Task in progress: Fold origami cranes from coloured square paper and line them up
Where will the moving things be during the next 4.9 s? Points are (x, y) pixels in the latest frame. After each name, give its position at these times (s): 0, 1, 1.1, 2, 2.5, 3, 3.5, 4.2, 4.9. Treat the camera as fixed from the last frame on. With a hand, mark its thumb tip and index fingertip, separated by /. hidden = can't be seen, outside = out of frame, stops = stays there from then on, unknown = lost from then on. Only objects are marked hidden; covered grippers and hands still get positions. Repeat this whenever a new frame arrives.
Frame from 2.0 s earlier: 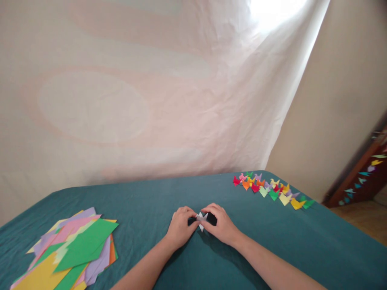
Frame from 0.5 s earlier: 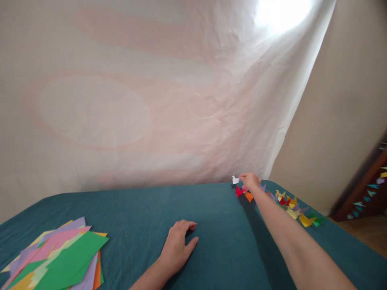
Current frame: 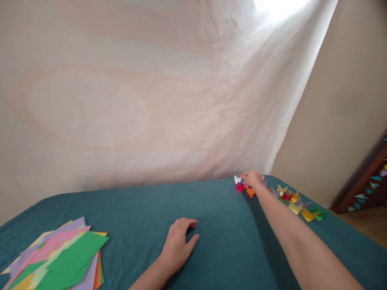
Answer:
small pale green paper square: (68, 242) (68, 242) (68, 242) (68, 242) (68, 242) (68, 242) (61, 262) (56, 268) (43, 248)
bright green paper sheet: (73, 260) (73, 260) (73, 260) (79, 262) (73, 271) (79, 273) (84, 267) stops
yellow paper sheet: (22, 284) (22, 284) (22, 284) (22, 284) (22, 284) (22, 284) outside outside outside
left hand: (196, 237)/(198, 226) (190, 241)/(196, 227) (190, 242)/(196, 227) (81, 274)/(75, 252) (72, 270)/(68, 256) (66, 271)/(58, 269) (50, 276)/(44, 273) (52, 283)/(45, 274) (29, 260)/(19, 267)

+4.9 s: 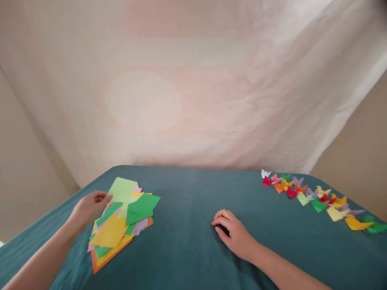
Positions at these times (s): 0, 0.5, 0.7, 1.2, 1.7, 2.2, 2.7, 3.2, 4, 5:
small pale green paper square: (122, 190) (192, 191) (216, 201) (213, 212) (209, 213) stops
left hand: (115, 196)/(110, 198) (176, 196)/(172, 202) (203, 204)/(200, 209) (206, 212)/(207, 208) (206, 215)/(207, 221) (206, 223)/(213, 216) (206, 221)/(211, 214) (225, 261)/(220, 225) unknown
right hand: (219, 228)/(213, 227) (226, 222)/(218, 207) (231, 216)/(222, 204) (225, 223)/(217, 223) (220, 231)/(215, 231) (222, 223)/(224, 231) (222, 218)/(223, 225) (220, 216)/(222, 220) (222, 226)/(217, 220) (223, 226)/(215, 220)

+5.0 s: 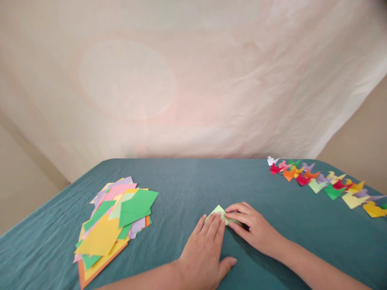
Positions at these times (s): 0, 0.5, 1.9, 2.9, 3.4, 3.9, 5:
left hand: (239, 263)/(228, 222) (240, 262)/(228, 222) (230, 241)/(229, 222) (229, 247)/(226, 224) (229, 249)/(225, 223) (229, 250)/(225, 222) (232, 256)/(230, 228)
right hand: (232, 224)/(222, 218) (232, 224)/(223, 219) (232, 227)/(223, 222) (235, 234)/(225, 231) (247, 235)/(233, 232) (255, 232)/(242, 235) (234, 232)/(227, 227)

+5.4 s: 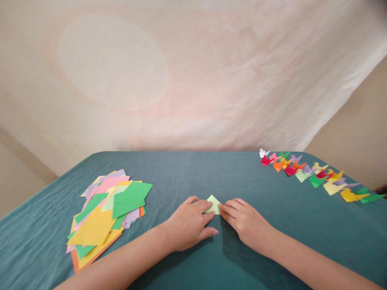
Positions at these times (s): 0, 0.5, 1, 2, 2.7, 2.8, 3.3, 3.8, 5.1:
small pale green paper square: (213, 205) (211, 206) (210, 207) (211, 205) (221, 194) (222, 196) (222, 184) (221, 183) (219, 189)
left hand: (218, 234)/(216, 216) (210, 232)/(205, 217) (203, 232)/(197, 219) (207, 217)/(205, 202) (210, 191)/(214, 192) (210, 191)/(214, 193) (209, 184)/(207, 190) (207, 183)/(206, 190) (213, 197)/(214, 201)
right hand: (226, 219)/(218, 215) (226, 219)/(218, 216) (226, 219)/(218, 216) (227, 212)/(217, 211) (233, 198)/(226, 195) (233, 197)/(226, 193) (233, 191)/(235, 201) (236, 190)/(237, 180) (236, 204)/(222, 190)

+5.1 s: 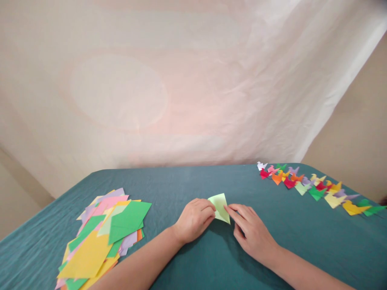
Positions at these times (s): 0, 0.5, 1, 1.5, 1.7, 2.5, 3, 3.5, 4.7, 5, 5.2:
small pale green paper square: (220, 207) (223, 216) (220, 214) (219, 211) stops
left hand: (214, 215)/(216, 220) (219, 223)/(222, 224) (217, 224)/(218, 226) (214, 211)/(213, 215) (212, 208)/(212, 206) (230, 249)/(226, 217) (229, 249)/(225, 217) (227, 246)/(225, 218) (225, 241)/(225, 215) stops
right hand: (239, 222)/(223, 208) (232, 218)/(225, 216) (232, 221)/(225, 222) (228, 211)/(229, 219) (225, 207)/(227, 212) (226, 209)/(229, 215) (227, 209)/(230, 215) (226, 210)/(230, 215) (225, 211)/(214, 205) stops

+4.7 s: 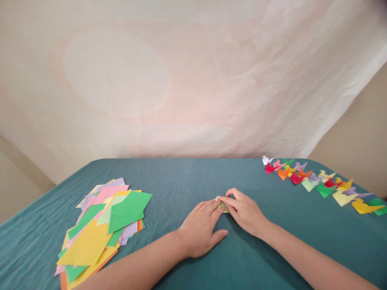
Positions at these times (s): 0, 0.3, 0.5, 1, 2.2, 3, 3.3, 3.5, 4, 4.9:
right hand: (228, 204)/(217, 198) (228, 204)/(217, 199) (228, 204)/(218, 198) (233, 207)/(222, 203) (236, 218)/(223, 214) (237, 221)/(223, 216) (235, 220)/(222, 216) (235, 221)/(225, 217) (245, 220)/(236, 220) (240, 215)/(229, 214)

